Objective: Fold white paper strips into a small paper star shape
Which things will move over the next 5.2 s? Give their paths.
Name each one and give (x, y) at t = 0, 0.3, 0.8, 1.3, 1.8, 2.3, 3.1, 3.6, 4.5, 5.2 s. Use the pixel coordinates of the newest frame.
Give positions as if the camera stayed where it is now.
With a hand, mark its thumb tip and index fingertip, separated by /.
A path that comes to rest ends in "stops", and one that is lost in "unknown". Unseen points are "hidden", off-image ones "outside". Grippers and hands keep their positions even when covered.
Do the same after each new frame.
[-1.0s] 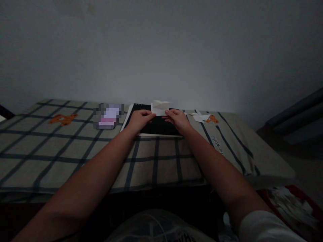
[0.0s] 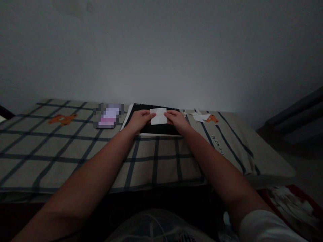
white folded paper sheet: (159, 116) (159, 119) (160, 121) (159, 114) (159, 116) (159, 117) (159, 124) (156, 120) (159, 121) (158, 122)
right hand: (163, 114)/(163, 114) (163, 115)/(164, 116) (163, 115)/(163, 114) (163, 114)/(164, 116) (164, 116)/(164, 117) (163, 115)/(164, 116) (161, 118)/(163, 120) (159, 128)/(156, 117) (162, 120)/(158, 119) (163, 118)/(160, 119)

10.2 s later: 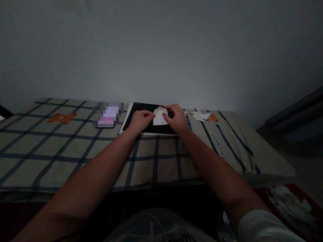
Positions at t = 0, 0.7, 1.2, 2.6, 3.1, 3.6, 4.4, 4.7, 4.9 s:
left hand: (155, 116)/(155, 116) (156, 117)/(155, 122) (160, 128)/(163, 123) (169, 140)/(168, 124) unknown
right hand: (165, 115)/(164, 109) (166, 114)/(165, 115) (170, 114)/(167, 116) (172, 118)/(168, 114) (171, 118)/(168, 118) (171, 119)/(170, 121) (171, 120)/(170, 122) stops

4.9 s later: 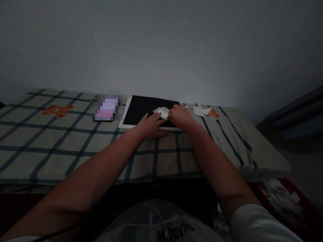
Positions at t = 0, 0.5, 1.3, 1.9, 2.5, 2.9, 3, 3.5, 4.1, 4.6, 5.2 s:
right hand: (171, 117)/(170, 118) (170, 118)/(169, 119) (171, 118)/(170, 119) (172, 118)/(172, 118) (170, 118)/(168, 117) (170, 119)/(170, 116) (171, 118)/(170, 116) (167, 120)/(170, 120) (168, 119)/(171, 119) (170, 111)/(170, 108) (170, 116)/(169, 115)

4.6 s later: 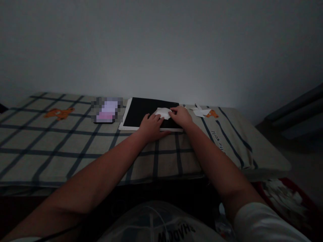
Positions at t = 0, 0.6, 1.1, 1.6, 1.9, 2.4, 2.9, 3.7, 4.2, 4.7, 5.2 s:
left hand: (171, 132)/(165, 119) (171, 131)/(164, 118) (170, 131)/(163, 118) (160, 118)/(162, 113) (156, 120)/(159, 118) (155, 121)/(157, 121) stops
right hand: (170, 112)/(170, 109) (170, 117)/(169, 116) (169, 119)/(170, 117) (167, 119)/(166, 118) (167, 119)/(167, 119) (167, 119)/(167, 120) (166, 119)/(167, 121) (166, 119)/(165, 121) stops

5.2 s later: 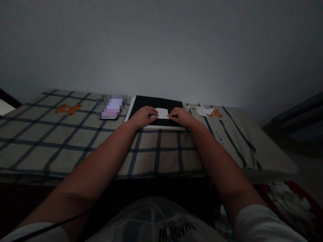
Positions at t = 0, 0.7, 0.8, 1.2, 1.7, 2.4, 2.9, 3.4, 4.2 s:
left hand: (157, 118)/(159, 117) (157, 118)/(159, 117) (157, 118)/(159, 117) (156, 116)/(159, 116) (157, 115)/(158, 116) (163, 120)/(159, 114) (161, 122)/(160, 112) stops
right hand: (169, 118)/(166, 118) (170, 118)/(167, 117) (170, 118)/(166, 116) (168, 119)/(167, 119) (165, 122)/(164, 122) (164, 125)/(163, 123) (164, 124)/(163, 125) (163, 122)/(161, 123) (163, 118)/(159, 116)

